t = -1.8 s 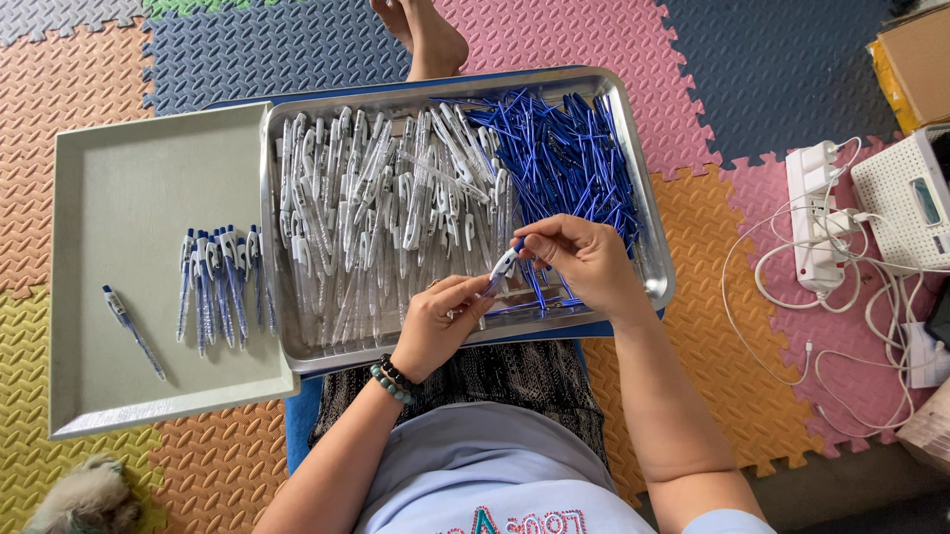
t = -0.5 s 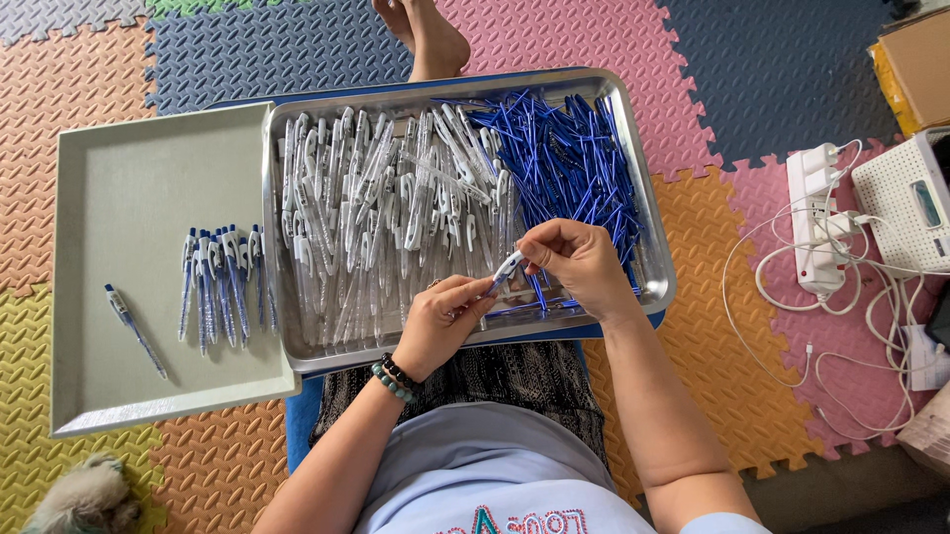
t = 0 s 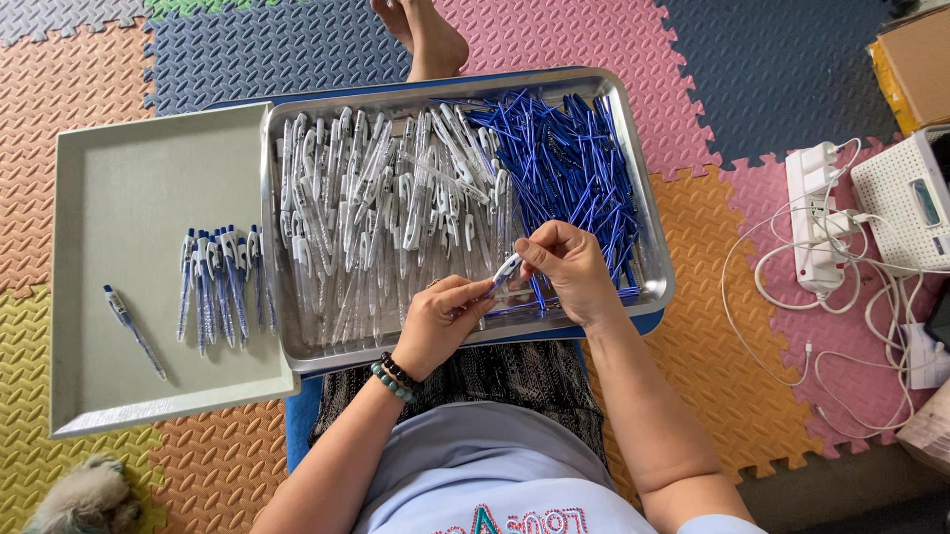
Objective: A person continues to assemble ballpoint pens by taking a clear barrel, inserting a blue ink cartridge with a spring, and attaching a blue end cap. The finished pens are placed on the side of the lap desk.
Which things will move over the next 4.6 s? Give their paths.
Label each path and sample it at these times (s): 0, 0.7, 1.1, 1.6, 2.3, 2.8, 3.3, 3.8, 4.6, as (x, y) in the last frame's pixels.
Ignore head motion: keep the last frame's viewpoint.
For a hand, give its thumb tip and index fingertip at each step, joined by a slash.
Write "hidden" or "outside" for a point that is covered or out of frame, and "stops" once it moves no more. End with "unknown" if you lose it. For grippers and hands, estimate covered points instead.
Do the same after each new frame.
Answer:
clear pen with blue cap: (502, 274) (501, 275) (493, 264) (253, 241) (246, 267) stops
clear pen barrel with white clip: hidden hidden hidden hidden hidden (483, 251) (458, 292) (498, 274) (495, 277)
left hand: (489, 303)/(493, 283) (488, 302)/(494, 282) (483, 291)/(484, 268) (265, 264)/(243, 244) (435, 267)/(436, 260) (475, 298)/(457, 295) (476, 290)/(472, 269) (483, 302)/(487, 284) (486, 304)/(488, 286)
right hand: (515, 242)/(528, 258) (516, 241)/(526, 257) (528, 247)/(531, 230) (587, 243)/(593, 240) (543, 271)/(541, 268) (547, 275)/(556, 268) (545, 272)/(543, 244) (527, 229)/(536, 221) (514, 248)/(518, 243)

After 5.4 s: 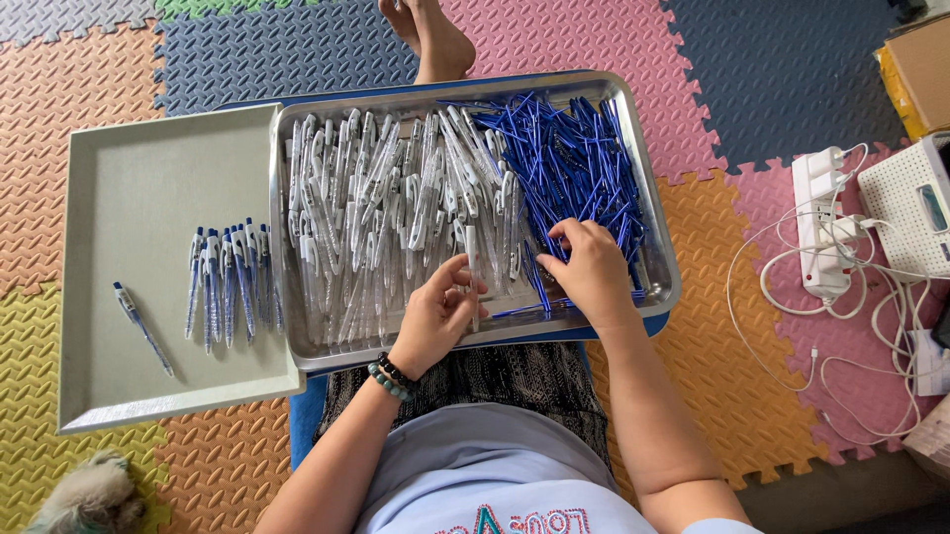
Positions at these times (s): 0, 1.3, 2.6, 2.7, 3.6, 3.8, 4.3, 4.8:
clear pen barrel with white clip: (473, 270) (498, 280) (488, 271) (482, 270) stops
blue ink cartridge: (555, 249) (582, 222) hidden hidden hidden hidden hidden hidden
blue end cap: hidden hidden hidden hidden hidden (576, 259) (501, 279) (496, 292)
left hand: (472, 297)/(473, 258) (489, 303)/(498, 274) (482, 299)/(487, 267) (478, 296)/(482, 264) (476, 297)/(479, 268) stops
right hand: (546, 261)/(553, 238) (622, 195)/(638, 190) (571, 224)/(573, 220) (576, 228)/(579, 226) (561, 247)/(571, 247) (574, 250)/(582, 254) (518, 295)/(516, 272) (500, 304)/(498, 291)

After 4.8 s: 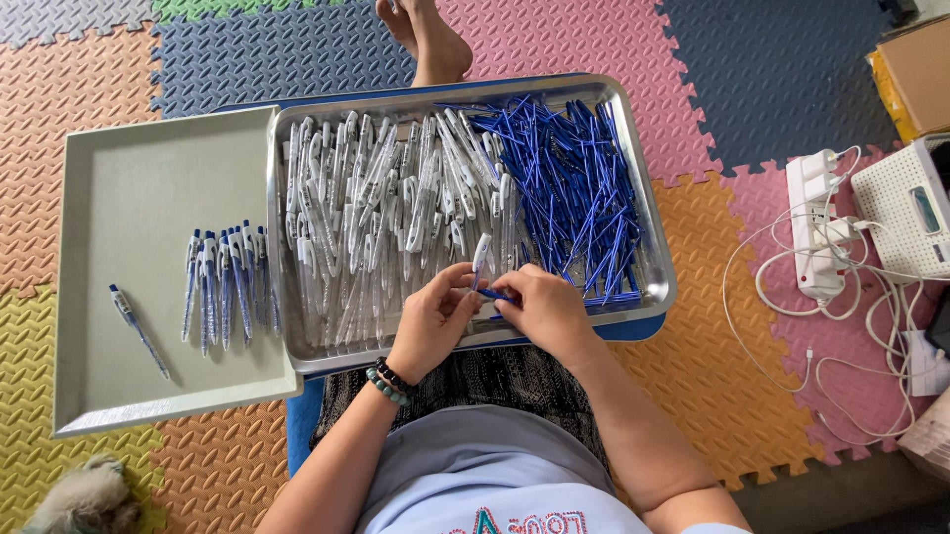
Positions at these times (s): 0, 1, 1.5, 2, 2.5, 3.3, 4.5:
blue end cap: (494, 294) (512, 224) (503, 223) (499, 222) (493, 218) (495, 217) (502, 231)
right hand: (499, 306)/(496, 293) (513, 220)/(525, 197) (500, 220)/(505, 199) (502, 217)/(497, 199) (496, 209)/(490, 193) (497, 211)/(494, 195) (502, 228)/(499, 227)

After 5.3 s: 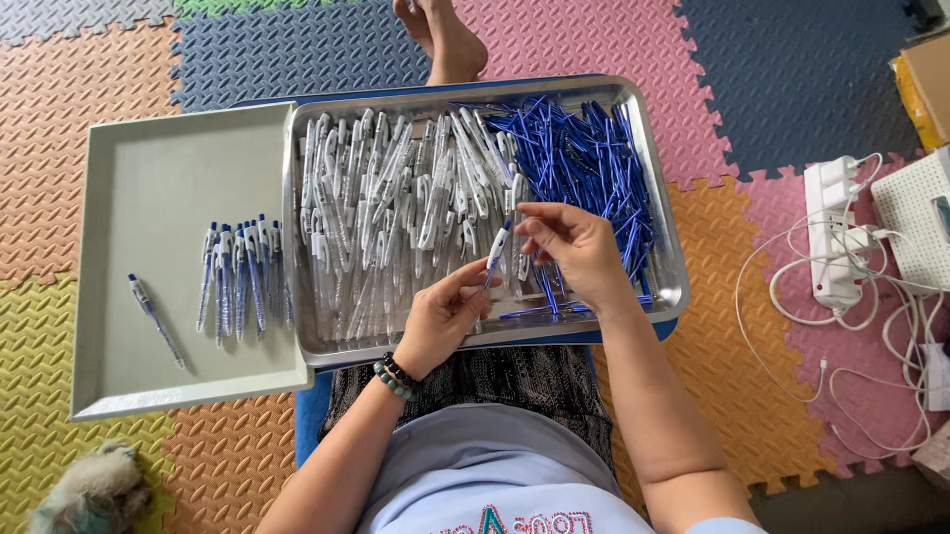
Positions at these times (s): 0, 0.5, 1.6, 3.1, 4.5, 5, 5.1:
clear pen barrel with white clip: (493, 264) (305, 231) (174, 320) stops
clear pen barrel with white clip: hidden hidden (488, 264) (492, 272) (504, 278) (496, 269) (496, 268)
left hand: (483, 294)/(488, 260) (316, 254)/(301, 223) (495, 272)/(487, 254) (496, 282)/(495, 246) (507, 292)/(508, 262) (503, 289)/(499, 256) (503, 290)/(497, 256)
right hand: (528, 222)/(520, 208) (575, 256)/(576, 251) (519, 297)/(534, 290) (543, 310)/(549, 306) (561, 249)/(560, 246) (569, 292)/(573, 294) (577, 289)/(581, 288)

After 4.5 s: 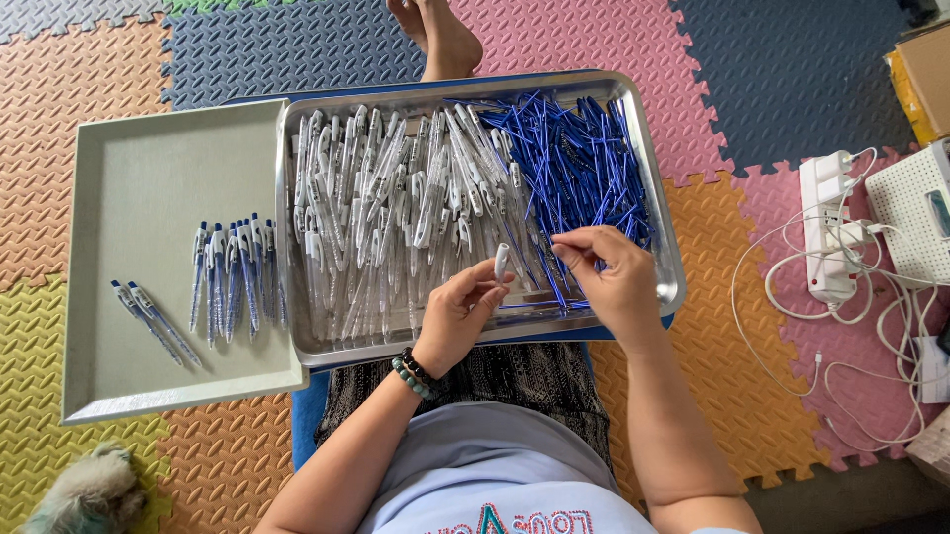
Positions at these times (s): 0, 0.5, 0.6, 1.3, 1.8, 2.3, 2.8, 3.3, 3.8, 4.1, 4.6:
blue ink cartridge: hidden (579, 283) (575, 275) (573, 234) (539, 248) hidden hidden hidden hidden hidden hidden
blue end cap: hidden hidden hidden hidden hidden hidden hidden hidden hidden (553, 249) (556, 225)
right hand: (555, 246)/(554, 243) (565, 289)/(568, 292) (572, 286)/(576, 285) (615, 207)/(615, 204) (544, 231)/(558, 224) (565, 228)/(564, 227) (554, 250)/(557, 246) (566, 254)/(566, 250) (550, 258)/(560, 257) (559, 253)/(556, 247) (548, 245)/(563, 211)

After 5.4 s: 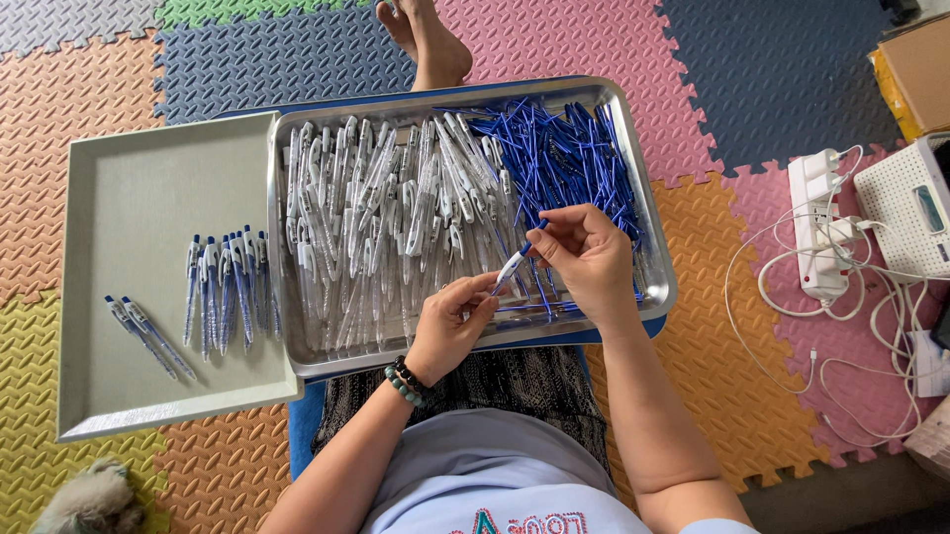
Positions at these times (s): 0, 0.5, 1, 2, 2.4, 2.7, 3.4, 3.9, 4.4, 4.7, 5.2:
right hand: (533, 235)/(541, 219) (527, 235)/(542, 226) (521, 241)/(534, 226) (521, 238)/(530, 222) (514, 246)/(511, 225) (515, 242)/(516, 222) (514, 243)/(507, 225) (522, 238)/(516, 232) (519, 244)/(517, 242) (518, 243)/(519, 246) (515, 243)/(525, 252)

